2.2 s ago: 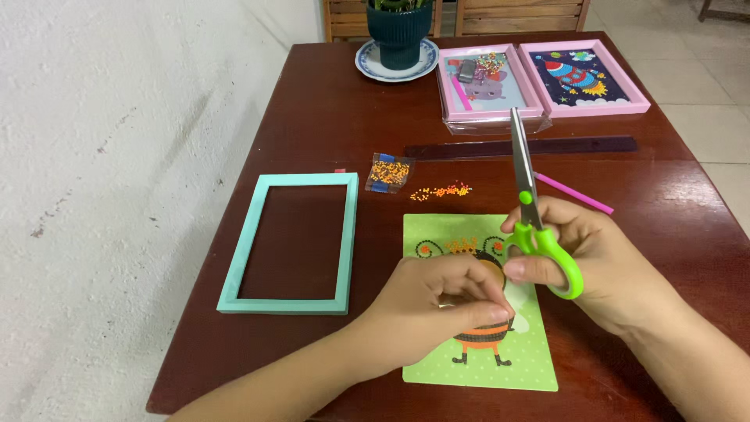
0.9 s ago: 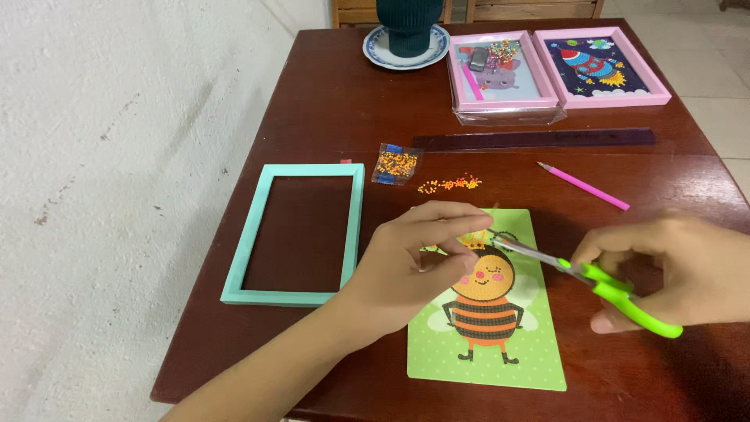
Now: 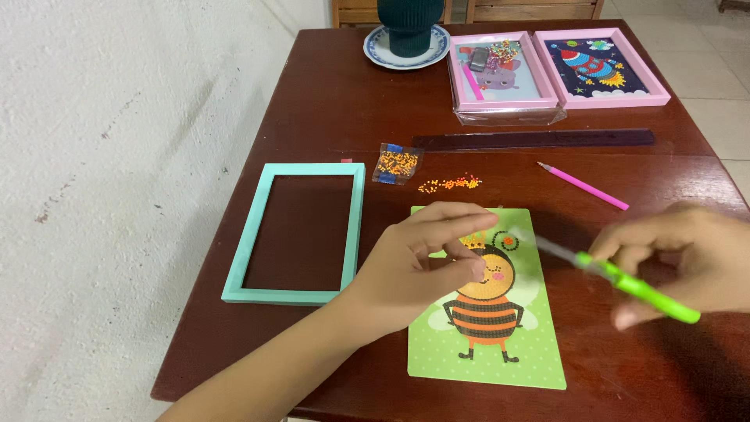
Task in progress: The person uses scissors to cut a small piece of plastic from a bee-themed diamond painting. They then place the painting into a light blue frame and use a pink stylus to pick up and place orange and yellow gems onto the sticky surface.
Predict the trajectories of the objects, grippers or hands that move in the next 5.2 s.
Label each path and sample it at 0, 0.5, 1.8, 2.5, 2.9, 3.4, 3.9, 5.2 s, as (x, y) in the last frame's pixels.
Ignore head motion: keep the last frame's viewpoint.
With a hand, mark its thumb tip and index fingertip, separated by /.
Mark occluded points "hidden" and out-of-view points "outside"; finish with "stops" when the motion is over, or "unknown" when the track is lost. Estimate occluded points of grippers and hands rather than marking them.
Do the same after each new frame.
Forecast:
green-handled scissors: (598, 268) (567, 190) (526, 225) (519, 231) (525, 220) (519, 221) (585, 255) (575, 290)
small clear plastic piece: (492, 241) (515, 258) (498, 275) (495, 280) (497, 282) (500, 282) (488, 260) (489, 270)
left hand: (484, 267)/(498, 221) (499, 300)/(521, 256) (501, 285)/(489, 266) (497, 292)/(487, 271) (493, 283)/(484, 266) (498, 287)/(496, 289) (478, 256)/(494, 250) (487, 286)/(506, 262)
right hand: (616, 328)/(587, 275) (533, 254)/(539, 214) (508, 278)/(504, 242) (502, 281)/(505, 248) (505, 275)/(504, 242) (503, 279)/(499, 243) (601, 307)/(579, 257) (608, 343)/(580, 297)

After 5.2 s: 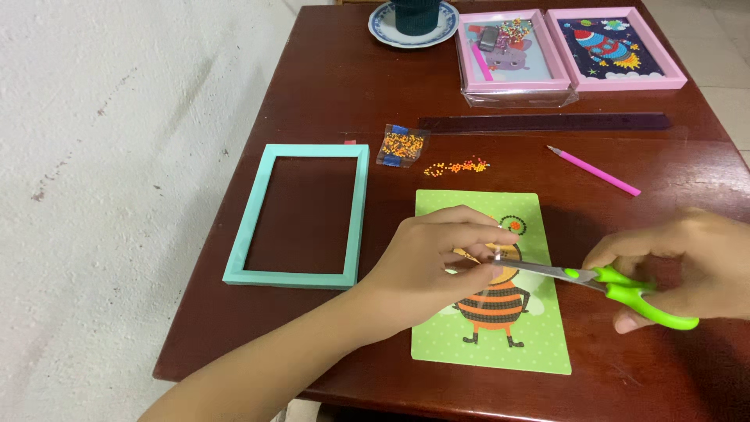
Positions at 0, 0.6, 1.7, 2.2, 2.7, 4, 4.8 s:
green-handled scissors: (582, 277) (621, 206) (546, 194) (547, 181) (562, 173) (533, 199) (578, 231)
small clear plastic piece: (498, 254) (498, 236) (507, 243) (517, 252) (506, 258) (518, 275) (499, 247)
left hand: (496, 270)/(516, 247) (499, 258)/(510, 223) (505, 255)/(503, 225) (516, 270)/(516, 260) (502, 265)/(507, 257) (508, 278)/(520, 272) (493, 241)/(505, 236)
right hand: (615, 331)/(588, 285) (603, 272)/(592, 220) (523, 254)/(522, 215) (524, 242)/(523, 212) (536, 239)/(534, 205) (519, 258)/(513, 222) (585, 282)/(571, 240)

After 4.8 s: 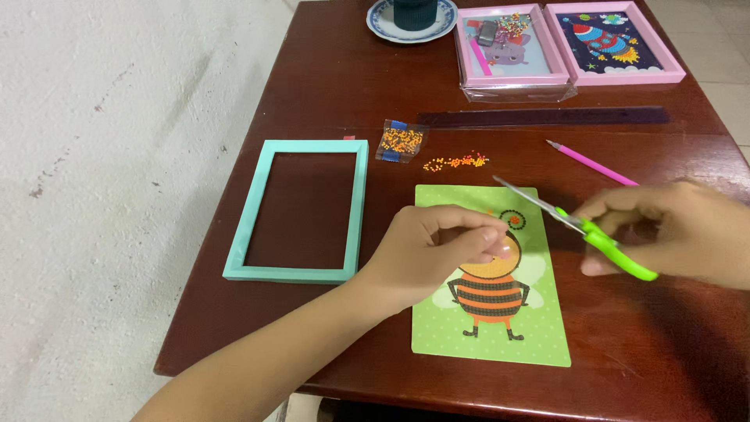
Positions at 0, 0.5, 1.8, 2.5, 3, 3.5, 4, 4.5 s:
green-handled scissors: (579, 225) (598, 258) (593, 273) (554, 201) (535, 205) (540, 189) (531, 195) (527, 196)
left hand: (495, 234)/(507, 229) (504, 252)/(501, 234) (509, 273)/(517, 251) (505, 252)/(498, 221) (506, 252)/(500, 219) (514, 249)/(513, 235) (513, 249)/(514, 246) (502, 248)/(511, 235)
right hand: (586, 275)/(571, 233) (629, 311)/(597, 262) (628, 319)/(597, 278) (546, 268)/(535, 229) (513, 266)/(515, 227) (514, 251)/(518, 215) (505, 257)/(511, 228) (506, 250)/(508, 219)

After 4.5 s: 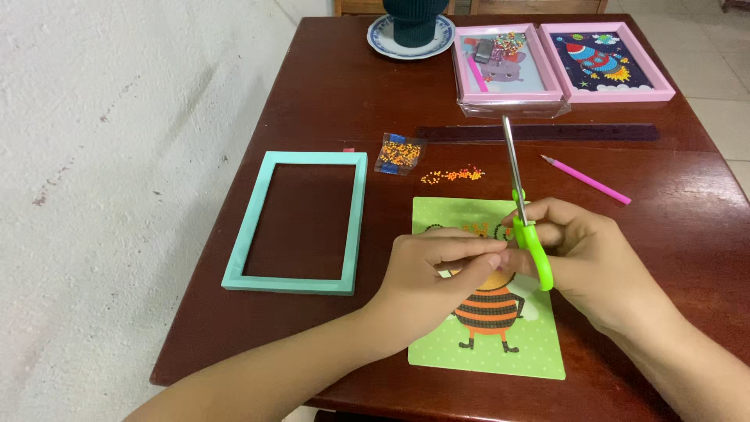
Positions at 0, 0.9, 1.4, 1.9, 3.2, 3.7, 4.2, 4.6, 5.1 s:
green-handled scissors: (520, 209) (508, 223) (507, 222) (508, 223) (587, 272) (571, 295) (565, 303) (564, 301) (610, 216)
small clear plastic piece: (504, 253) (497, 255) (493, 255) (487, 259) (477, 249) (480, 273) (486, 283) (483, 279) (460, 320)
left hand: (496, 258)/(505, 247) (492, 261)/(495, 243) (491, 254)/(495, 245) (487, 245)/(491, 236) (476, 234)/(480, 234) (489, 253)/(496, 255) (495, 262)/(497, 269) (491, 261)/(497, 266) (472, 310)/(470, 324)
right hand: (500, 260)/(503, 230) (487, 262)/(493, 242) (487, 274)/(492, 244) (491, 279)/(488, 244) (622, 325)/(589, 276) (610, 350)/(585, 312) (604, 354)/(580, 320) (606, 352)/(579, 317) (621, 266)/(599, 220)

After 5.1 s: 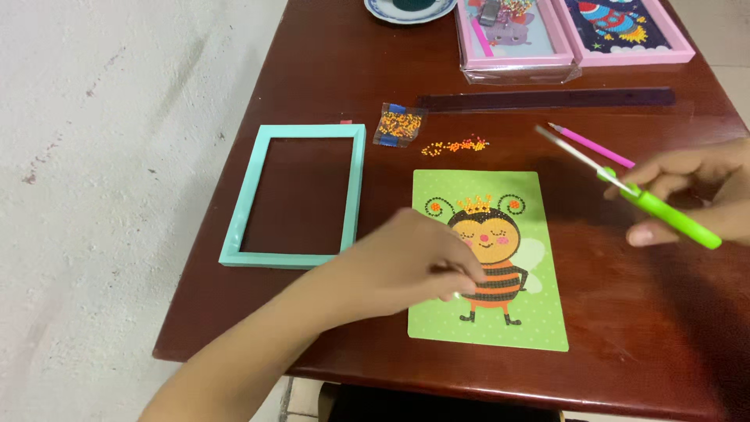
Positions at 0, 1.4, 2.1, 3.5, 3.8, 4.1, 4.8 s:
green-handled scissors: (621, 186) (578, 160) (498, 259) (612, 168) (665, 160) (658, 182) (707, 155)
left hand: (471, 284)/(468, 298) (490, 388)/(470, 329) (481, 398)/(474, 348) (237, 408)/(227, 381) (219, 375)/(226, 383) (174, 377)/(214, 396) (232, 186)/(245, 177)
right hand: (630, 239)/(609, 191) (571, 215)/(564, 170) (553, 274)/(490, 253) (615, 216)/(623, 182) (637, 218)/(658, 196) (657, 223)/(697, 208) (679, 187)/(717, 180)

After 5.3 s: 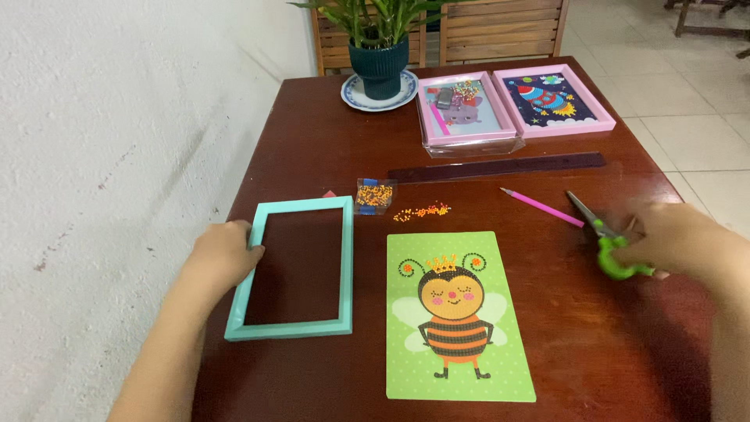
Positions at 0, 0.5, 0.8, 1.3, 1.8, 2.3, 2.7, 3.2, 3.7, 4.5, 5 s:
light blue picture frame: (295, 266) (366, 276) (454, 303) (448, 310) (449, 299) (453, 303) (458, 298) (451, 300) (456, 302) stops
left hand: (259, 249)/(246, 248) (326, 251)/(328, 243) (388, 275)/(396, 270) (391, 275)/(382, 265) (382, 253)/(401, 243) (384, 253)/(395, 247) (388, 254)/(394, 246) (377, 241)/(391, 218) (375, 233)/(390, 222) (375, 238)/(392, 223) (376, 237)/(389, 230)
right hand: (622, 257)/(618, 240) (551, 234)/(568, 241) (497, 241)/(481, 236) (479, 266)/(486, 257) (497, 244)/(471, 238) (496, 228)/(476, 222) (498, 219)/(486, 201) (496, 225)/(492, 196) (512, 213)/(501, 189) (520, 211)/(511, 190) (519, 211)/(519, 187)

